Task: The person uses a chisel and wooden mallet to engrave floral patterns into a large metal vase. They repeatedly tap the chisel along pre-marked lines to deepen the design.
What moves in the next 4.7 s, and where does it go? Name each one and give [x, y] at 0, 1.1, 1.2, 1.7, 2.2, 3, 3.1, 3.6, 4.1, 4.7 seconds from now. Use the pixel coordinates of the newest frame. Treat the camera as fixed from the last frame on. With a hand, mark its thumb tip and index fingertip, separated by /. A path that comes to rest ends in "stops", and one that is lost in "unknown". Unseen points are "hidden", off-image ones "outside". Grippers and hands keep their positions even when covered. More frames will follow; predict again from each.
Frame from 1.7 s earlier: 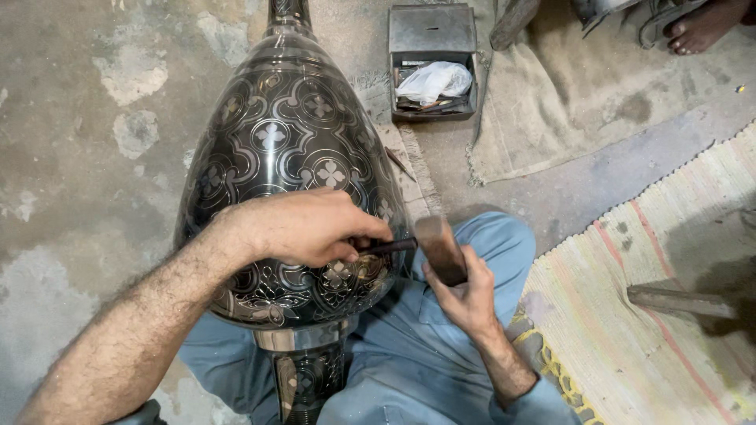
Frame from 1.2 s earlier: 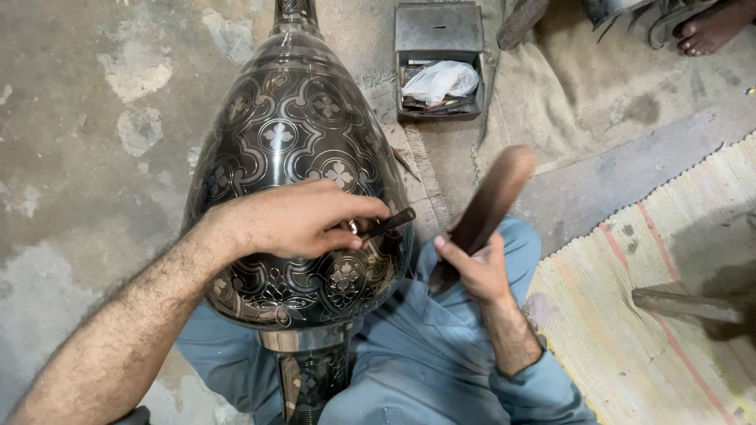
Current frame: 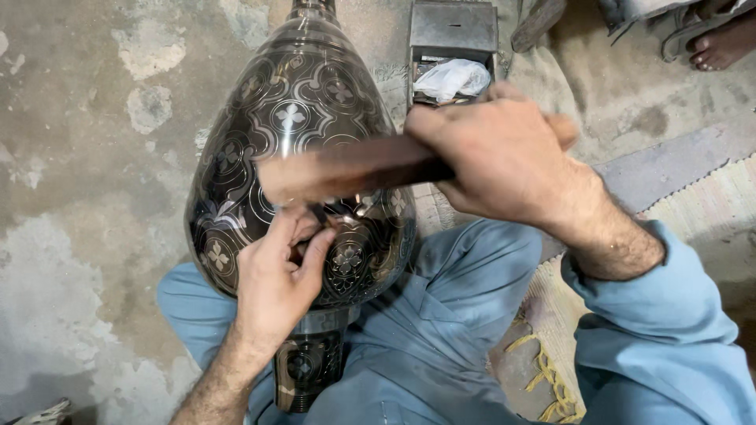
wooden mallet stick: [408, 159] [412, 174] [487, 144] [464, 245] [426, 227] [425, 170] [425, 125] [383, 155] [427, 167] [497, 256]
small dark metal chisel: [319, 220] [354, 213] [361, 212] [391, 238] [365, 209] [345, 204] [334, 202] [317, 218] [360, 206] [394, 240]
left hand: [331, 234]/[313, 203] [345, 234]/[355, 197] [350, 236]/[366, 200] [359, 251]/[396, 231] [356, 235]/[377, 199] [341, 230]/[344, 193] [335, 232]/[330, 195] [325, 236]/[304, 206] [350, 236]/[360, 199] [362, 249]/[398, 233]
right hand: [420, 164]/[422, 128] [429, 187]/[443, 162] [431, 195]/[444, 166] [447, 247]/[463, 241] [427, 253]/[442, 234] [437, 184]/[452, 157] [431, 178]/[433, 148] [400, 162]/[396, 117] [429, 189]/[441, 164] [445, 247]/[465, 238]

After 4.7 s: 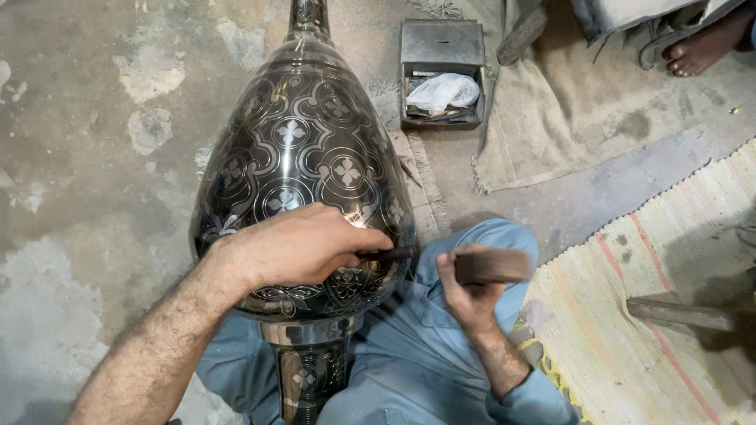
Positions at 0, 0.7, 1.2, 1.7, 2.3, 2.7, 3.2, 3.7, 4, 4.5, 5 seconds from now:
wooden mallet stick: [487, 266] [417, 223] [416, 181] [360, 169] [359, 183] [466, 163] [487, 276] [445, 226] [449, 198] [432, 180] [507, 244]
small dark metal chisel: [386, 254] [358, 213] [342, 220] [317, 236] [328, 234] [363, 226] [416, 262] [375, 222] [377, 228] [358, 229] [192, 272]
left hand: [356, 264]/[391, 247] [347, 248]/[357, 214] [347, 245]/[351, 211] [330, 256]/[316, 235] [337, 252]/[320, 223] [358, 252]/[364, 219] [382, 271]/[410, 260] [366, 249]/[372, 217] [370, 252]/[380, 220] [355, 250]/[354, 222] [217, 277]/[193, 267]
right hand: [437, 259]/[456, 249] [430, 249]/[438, 224] [431, 197]/[436, 154] [407, 179]/[405, 151] [409, 185]/[397, 158] [443, 211]/[447, 185] [453, 274]/[473, 268] [450, 246]/[463, 229] [461, 210]/[477, 187] [457, 207]/[461, 179] [479, 252]/[490, 246]

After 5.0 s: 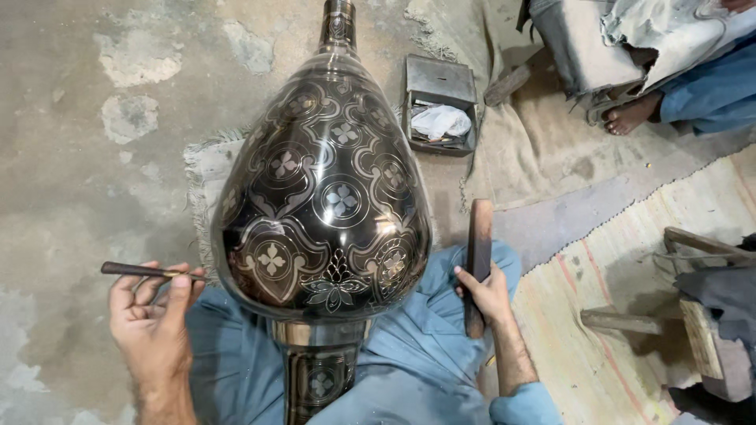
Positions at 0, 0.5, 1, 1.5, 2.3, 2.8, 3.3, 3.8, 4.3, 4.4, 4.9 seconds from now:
wooden mallet stick: [478, 262] [473, 252] [476, 254] [495, 227] [278, 306] [381, 259] [437, 288] [461, 274] [438, 297] [424, 311] [461, 346]
small dark metal chisel: [151, 272] [199, 296] [201, 271] [287, 297] [305, 288] [316, 283] [347, 287] [349, 302] [358, 304] [361, 306] [374, 314]
large black engraved metal vase: [324, 191] [325, 198] [333, 200] [334, 205] [318, 231] stops
left hand: [182, 279]/[152, 266] [222, 292]/[197, 288] [224, 280]/[204, 264] [310, 306]/[292, 290] [324, 295]/[305, 277] [327, 291]/[321, 274] [334, 301]/[341, 277] [331, 317]/[350, 296] [333, 313]/[355, 296] [330, 309]/[358, 296] [337, 314]/[373, 307]
right hand: [453, 269]/[462, 264] [450, 254]/[457, 250] [450, 256]/[459, 250] [463, 253]/[480, 237] [254, 311]/[275, 290] [390, 253]/[380, 244] [474, 282]/[455, 264] [439, 296]/[460, 276] [441, 308]/[448, 279] [452, 313]/[445, 286] [429, 303]/[446, 299]

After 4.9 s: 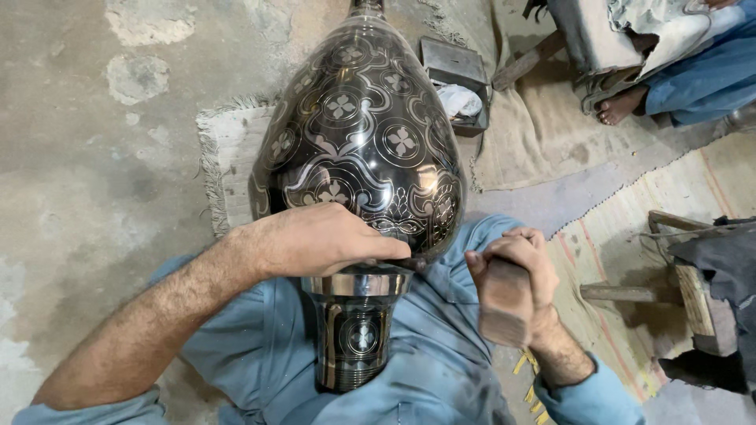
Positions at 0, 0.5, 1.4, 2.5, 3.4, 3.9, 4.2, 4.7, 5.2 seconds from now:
wooden mallet stick: [506, 295] [449, 245] [463, 255] [461, 265] [439, 215] [446, 179] [373, 195] [358, 191] [410, 203]
small dark metal chisel: [408, 263] [410, 262] [383, 247] [400, 259] [340, 243] [306, 257] [311, 256] [320, 243] [339, 242]
left hand: [365, 265]/[406, 255] [377, 267]/[413, 258] [362, 264]/[392, 243] [376, 263]/[407, 255] [345, 255]/[348, 238] [334, 256]/[306, 246] [326, 260]/[305, 246] [336, 250]/[325, 240] [344, 250]/[342, 232]
right hand: [465, 255]/[489, 244] [452, 265]/[466, 249] [469, 267]/[481, 242] [470, 255]/[481, 244] [469, 230]/[460, 194] [430, 181]/[429, 161] [341, 211]/[352, 197] [369, 192]/[366, 169] [437, 216]/[427, 185]

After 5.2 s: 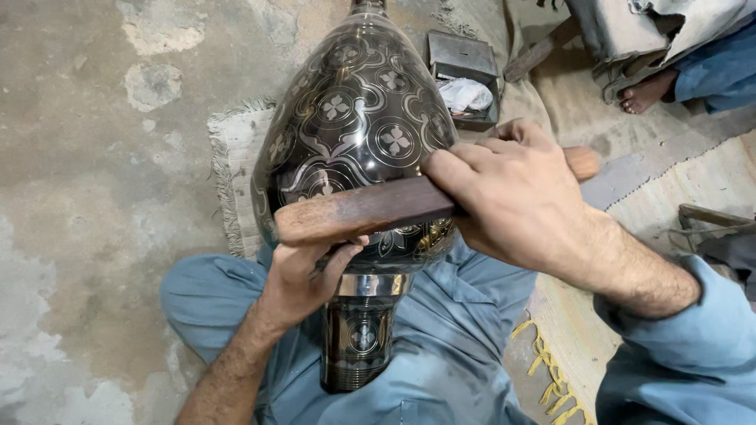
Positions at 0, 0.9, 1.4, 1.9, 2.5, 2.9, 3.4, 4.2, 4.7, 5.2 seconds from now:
wooden mallet stick: [425, 197] [476, 248] [534, 295] [454, 248] [470, 267] [473, 243] [452, 205] [345, 209] [428, 230] [462, 255]
small dark metal chisel: [350, 241] [392, 248] [408, 266] [415, 251] [408, 260] [389, 244] [320, 251] [329, 248] [355, 251] [383, 253]
left hand: [355, 249]/[352, 230] [368, 260]/[390, 238] [363, 267]/[408, 256] [373, 260]/[418, 244] [370, 268]/[418, 253] [368, 256]/[391, 233] [344, 257]/[324, 243] [345, 252]/[343, 239] [343, 257]/[356, 243] [354, 268]/[384, 240]
right hand: [456, 211]/[443, 176] [483, 232]/[498, 215] [470, 262]/[495, 248] [459, 264]/[470, 248] [479, 258]/[492, 248] [486, 247]/[495, 229] [467, 216]/[460, 192] [366, 196]/[369, 174] [462, 219]/[448, 190] [465, 249]/[486, 228]

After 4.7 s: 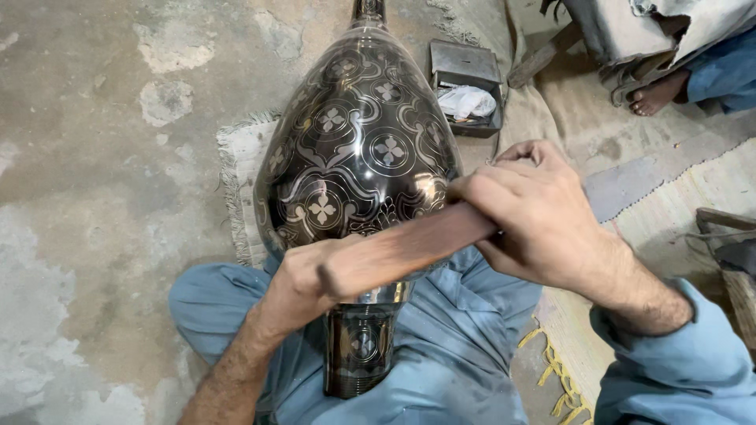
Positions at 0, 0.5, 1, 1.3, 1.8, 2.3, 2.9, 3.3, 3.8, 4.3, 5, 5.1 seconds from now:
wooden mallet stick: [437, 236] [474, 262] [467, 248] [494, 245] [541, 237] [471, 220] [359, 219] [354, 217] [451, 196] [501, 241] [485, 219] [488, 215]
small dark metal chisel: [361, 258] [390, 261] [418, 259] [408, 258] [392, 253] [362, 250] [319, 271] [340, 262] [343, 257] [382, 250] [368, 245] [369, 244]
left hand: [350, 265]/[362, 250] [361, 277]/[392, 247] [369, 271]/[415, 248] [376, 269]/[415, 247] [374, 267]/[400, 245] [355, 265]/[358, 240] [345, 269]/[334, 254] [353, 264]/[344, 248] [349, 262]/[347, 244] [367, 266]/[376, 239] [358, 260]/[366, 234] [359, 261]/[365, 236]
right hand: [473, 224]/[458, 193] [478, 255]/[500, 233] [475, 269]/[479, 243] [473, 260]/[485, 242] [485, 245]/[500, 230] [490, 233]/[479, 195] [385, 212]/[382, 190] [366, 210]/[364, 189] [458, 204]/[437, 175] [495, 232]/[488, 199] [477, 241]/[488, 213] [482, 241]/[489, 204]

